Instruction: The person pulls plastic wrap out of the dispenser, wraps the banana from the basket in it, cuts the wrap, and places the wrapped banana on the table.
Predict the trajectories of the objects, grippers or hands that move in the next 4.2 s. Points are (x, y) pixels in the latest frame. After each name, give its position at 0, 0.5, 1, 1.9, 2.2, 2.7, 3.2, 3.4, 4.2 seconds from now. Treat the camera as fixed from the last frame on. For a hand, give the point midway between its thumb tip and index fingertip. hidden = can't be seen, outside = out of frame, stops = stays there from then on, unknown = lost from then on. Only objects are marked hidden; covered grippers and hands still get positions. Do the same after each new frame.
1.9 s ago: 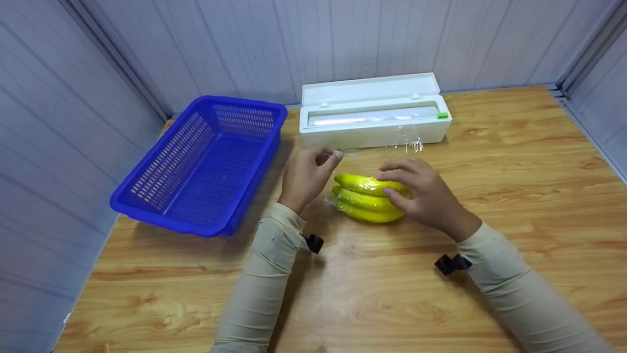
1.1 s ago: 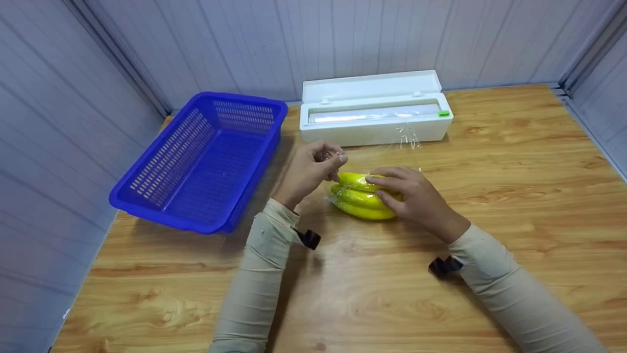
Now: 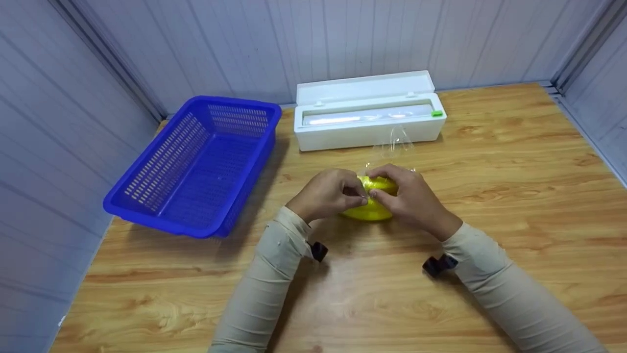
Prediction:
yellow banana bunch: (368, 197) (369, 195) (369, 195) (369, 190) (367, 190) (367, 188) (369, 188) stops
left hand: (363, 199) (363, 206) (359, 212) (359, 202) (331, 167) (326, 176) (332, 182) stops

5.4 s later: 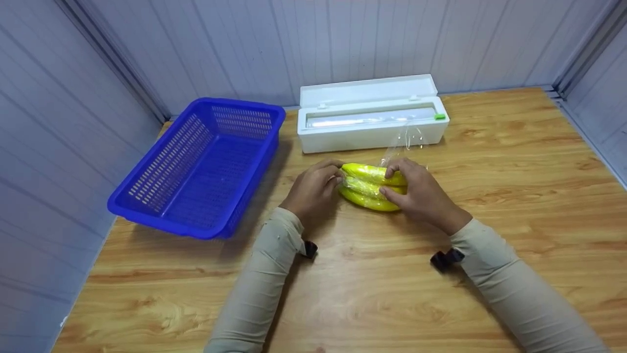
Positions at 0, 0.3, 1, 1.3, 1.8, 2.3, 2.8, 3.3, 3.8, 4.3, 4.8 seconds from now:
left hand: (340, 178) (339, 171) (341, 171) (338, 166) (352, 161) (364, 169) stops
right hand: (382, 183) (382, 183) (382, 184) (379, 182) (371, 177) (370, 174) (387, 154) (388, 129) (394, 118) (402, 120) (409, 122)

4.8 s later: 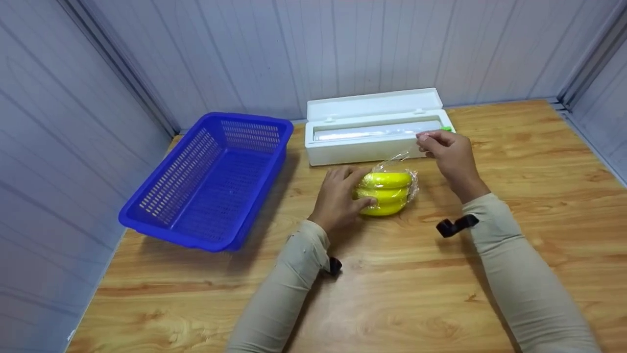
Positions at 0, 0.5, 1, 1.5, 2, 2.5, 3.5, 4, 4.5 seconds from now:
clear plastic wrap sheet: (392, 176) (394, 178) (393, 184) (392, 187) (390, 187) (389, 188) (389, 186) (392, 188) (393, 191)
right hand: (416, 134) (436, 151) (438, 174) (423, 196) (405, 206) (398, 206) (393, 209) (411, 191) (418, 178)

